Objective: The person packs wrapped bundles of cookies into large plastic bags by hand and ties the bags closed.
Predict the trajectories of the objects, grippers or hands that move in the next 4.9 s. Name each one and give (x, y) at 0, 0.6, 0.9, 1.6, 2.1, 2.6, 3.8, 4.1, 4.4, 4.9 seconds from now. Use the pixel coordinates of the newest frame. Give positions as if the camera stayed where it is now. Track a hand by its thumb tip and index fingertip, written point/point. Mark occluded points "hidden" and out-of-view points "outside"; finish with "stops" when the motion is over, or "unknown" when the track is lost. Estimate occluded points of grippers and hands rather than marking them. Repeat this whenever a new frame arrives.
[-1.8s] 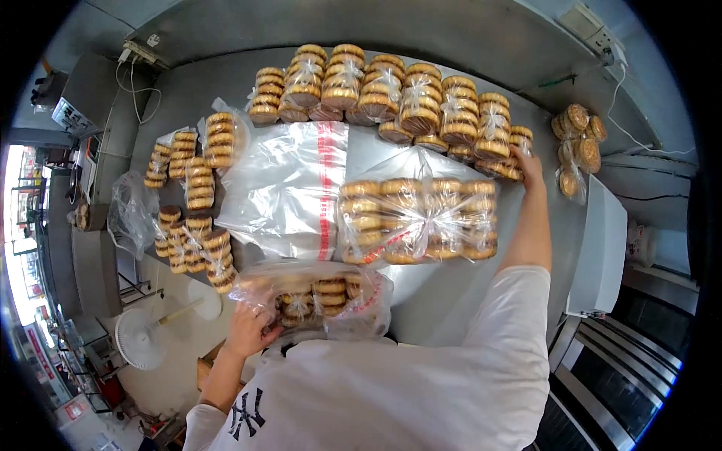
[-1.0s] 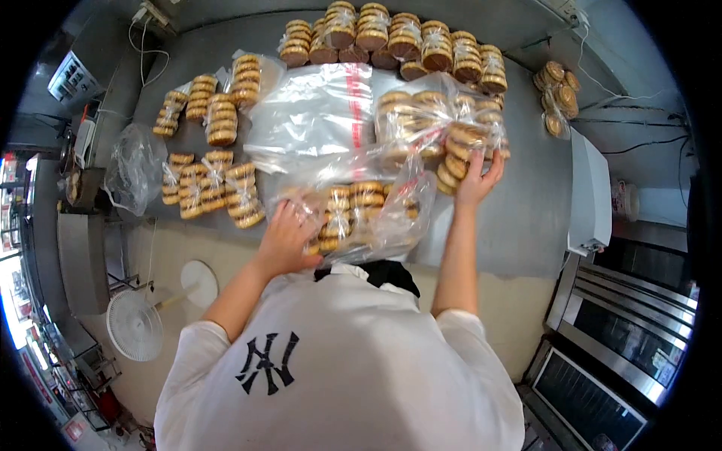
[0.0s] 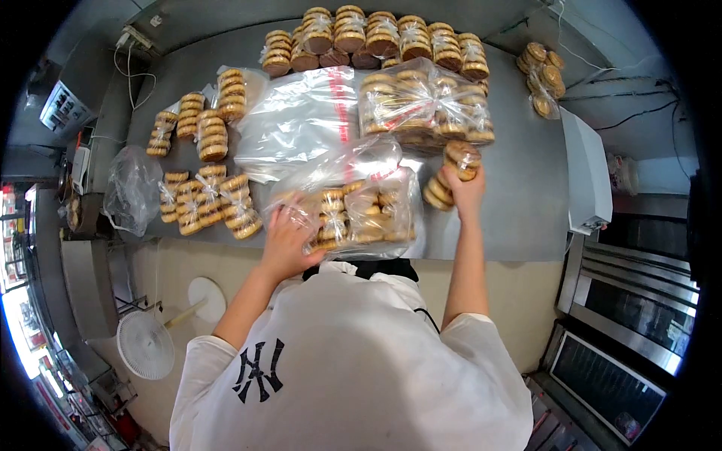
large clear plastic bag of cookie bundles: (347, 207) (347, 209) (340, 211) (325, 211) (340, 215) (357, 211) (337, 212) (343, 206) (352, 208) (354, 202)
wrapped cookie bundle: (451, 175) (447, 207) (433, 215) (311, 216) (317, 218) (335, 212) (309, 214) hidden hidden hidden
wrapped cookie bundle: (473, 56) (473, 56) (473, 56) (473, 56) (473, 56) (471, 56) (362, 221) (355, 209) (369, 217) (371, 212)
left hand: (322, 252)/(324, 222) (320, 247)/(322, 222) (316, 249)/(320, 221) (297, 250)/(298, 200) (319, 238)/(328, 214) (320, 241)/(331, 217) (333, 244)/(333, 209) (340, 238)/(361, 207) (342, 227)/(359, 204) (360, 220)/(358, 205)
right hand: (448, 167)/(473, 156) (438, 216)/(457, 190) (425, 218)/(442, 203) (311, 219)/(335, 197) (393, 235)/(406, 221) (467, 43)/(486, 43) (353, 216)/(374, 192) (362, 225)/(383, 193) (450, 257)/(443, 231) (464, 69)/(470, 74)

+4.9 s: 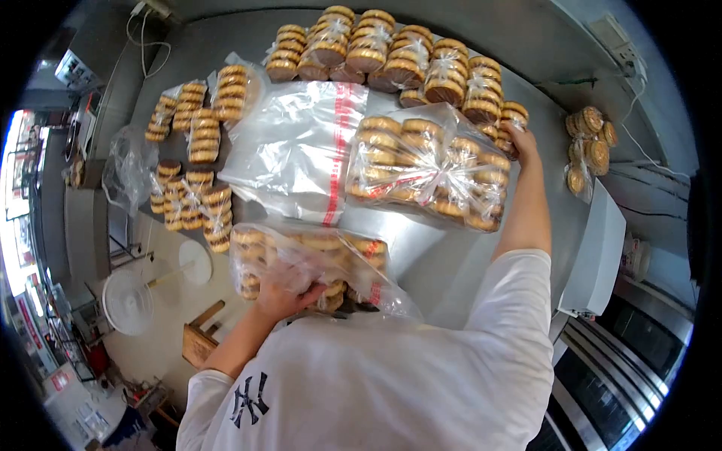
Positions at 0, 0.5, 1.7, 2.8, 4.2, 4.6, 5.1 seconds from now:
large clear plastic bag of cookie bundles: (314, 268) (303, 282) (300, 279) (231, 336) (278, 290) (284, 278) (271, 292)
wrapped cookie bundle: (329, 282) (318, 287) (314, 290) (245, 341) hidden hidden hidden
wrapped cookie bundle: (511, 126) (533, 259) (337, 303) (337, 303) hidden hidden hidden
left hand: (316, 287)/(316, 275) (323, 302)/(319, 274) (311, 306)/(327, 285) (173, 322)/(181, 307) (288, 265)/(296, 282) (280, 302)/(287, 287) (274, 288)/(275, 285)
right hand: (501, 122)/(507, 127) (546, 263)/(536, 246) (369, 305)/(391, 287) (365, 376)/(364, 385) (260, 310)/(272, 297) (265, 229)/(274, 231) (299, 264)/(305, 267)

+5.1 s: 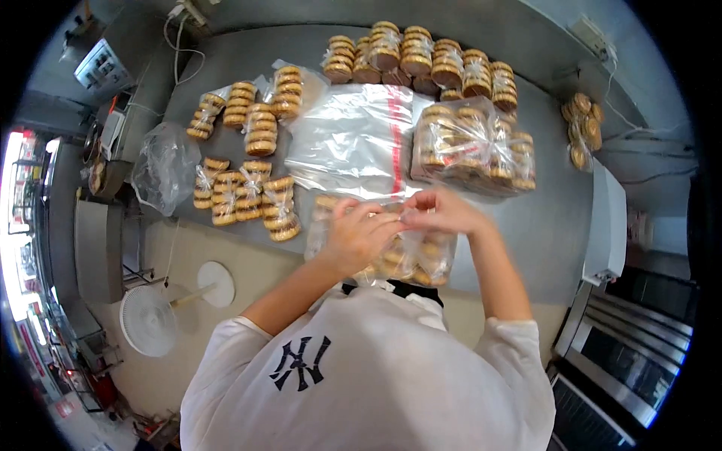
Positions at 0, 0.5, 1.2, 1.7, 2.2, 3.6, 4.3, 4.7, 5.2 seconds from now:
large clear plastic bag of cookie bundles: (381, 241) (376, 252) (385, 236) (410, 243) (409, 247) (406, 253) (408, 249) (407, 247) (392, 241)
left hand: (390, 233)/(397, 224) (342, 254)/(339, 252) (411, 266)/(405, 265) (390, 244)/(397, 236) (398, 241)/(395, 242) (404, 239)/(396, 243) (393, 252)/(393, 246) (394, 249)/(394, 243) (392, 244)/(396, 237)
right hand: (408, 211)/(408, 218) (410, 234)/(420, 241) (390, 257)/(402, 259) (400, 248)/(402, 255) (413, 247)/(417, 252) (423, 250)/(431, 245) (409, 249)/(417, 245) (402, 245)/(411, 241) (404, 242)/(407, 239)

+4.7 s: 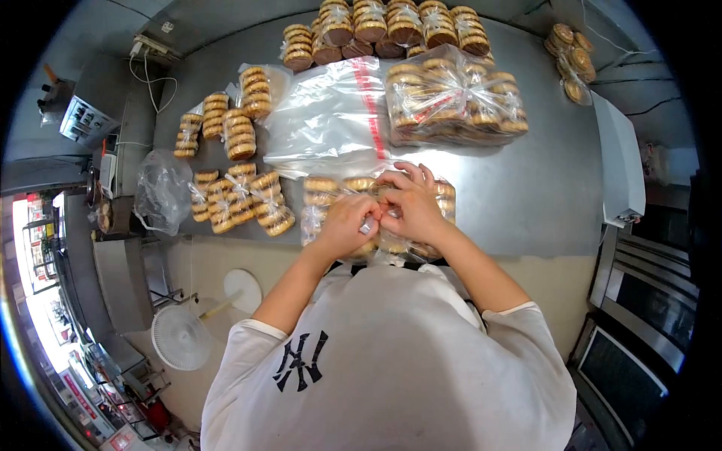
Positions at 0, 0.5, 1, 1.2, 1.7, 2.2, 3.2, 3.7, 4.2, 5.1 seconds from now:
large clear plastic bag of cookie bundles: (378, 218) (369, 214) (358, 218) (357, 217) (356, 219) (357, 220) (475, 203) (526, 188) stops
large clear plastic bag with red stripe: (327, 116) (327, 116) (327, 116) (327, 116) (327, 116) (327, 116) (327, 116) (335, 140) (324, 146) (364, 189)
left hand: (377, 222)/(375, 215) (374, 217)/(375, 209) (371, 216)/(373, 207) (373, 217)/(371, 208) (369, 235)/(371, 228) (365, 239)/(362, 239) (417, 200)/(418, 192) (346, 218)/(343, 190) (340, 227)/(329, 206) (309, 282)/(318, 259)
right hand: (385, 216)/(393, 211) (387, 212)/(390, 209) (386, 208)/(380, 202) (385, 209)/(382, 203) (388, 203)/(388, 199) (387, 204)/(386, 200) (524, 229)/(542, 222) (395, 158)/(396, 122) (328, 183)/(330, 179) (300, 160)/(301, 163)

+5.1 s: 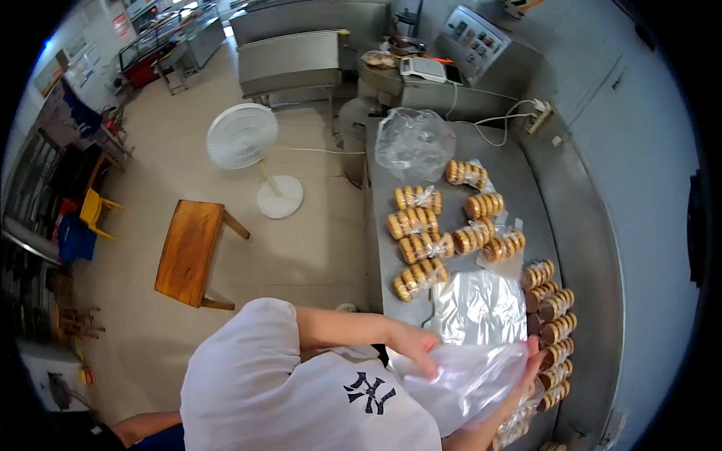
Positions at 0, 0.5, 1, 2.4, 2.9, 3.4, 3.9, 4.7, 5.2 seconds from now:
large clear plastic bag with red stripe: (468, 381) (464, 338) (450, 358) (519, 373) (449, 392) (404, 353) (426, 360) (422, 383) (420, 377)
wrapped cookie bundle: (553, 395) (553, 395) (553, 395) (553, 395) (553, 395) (553, 395) (553, 395) (543, 412) (534, 410)
left hand: (428, 380)/(435, 375) (440, 297)/(446, 291) (432, 312)/(433, 305) (518, 291)/(531, 292) (413, 340)/(419, 335) (389, 329)/(403, 316) (414, 341)/(418, 332) (421, 350)/(429, 338) (418, 339)/(431, 326)
right hand: (508, 360)/(502, 356) (508, 396)/(505, 376) (476, 386)/(473, 381) outside/(538, 446) (517, 413)/(534, 410) (404, 401)/(411, 393) (409, 406)/(414, 400) (550, 409)/(554, 403) (550, 400)/(547, 409)

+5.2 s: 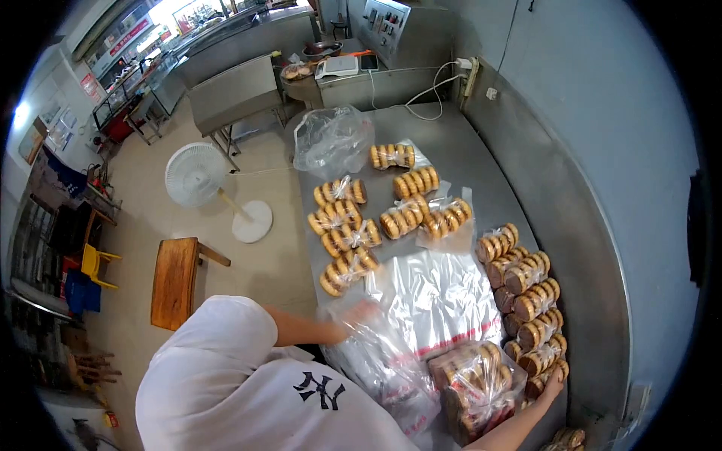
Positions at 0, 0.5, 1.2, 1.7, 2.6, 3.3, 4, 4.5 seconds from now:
large clear plastic bag with red stripe: (381, 363) (381, 359) (382, 368) (381, 347) (384, 364) (388, 357) (390, 353) (381, 352)
wrapped cookie bundle: (547, 379) (547, 380) (478, 390) (376, 362) (399, 396) (403, 393) (403, 393) hidden
wrapped cookie bundle: hidden hidden hidden (526, 396) (526, 396) (521, 400) (365, 353) (386, 376)
left hand: (371, 323)/(381, 306) (371, 323)/(381, 310) (372, 335)/(384, 327) (362, 341)/(375, 333) (354, 337)/(366, 325) (345, 343)/(354, 330) (347, 343)/(360, 332) (342, 339)/(353, 330)
right hand: (558, 364)/(559, 375) (549, 369)/(561, 377) (488, 385)/(476, 377) (356, 361)/(382, 355) (358, 387)/(384, 377) (531, 396)/(531, 395) (367, 346)/(369, 344) (388, 385)/(410, 382)

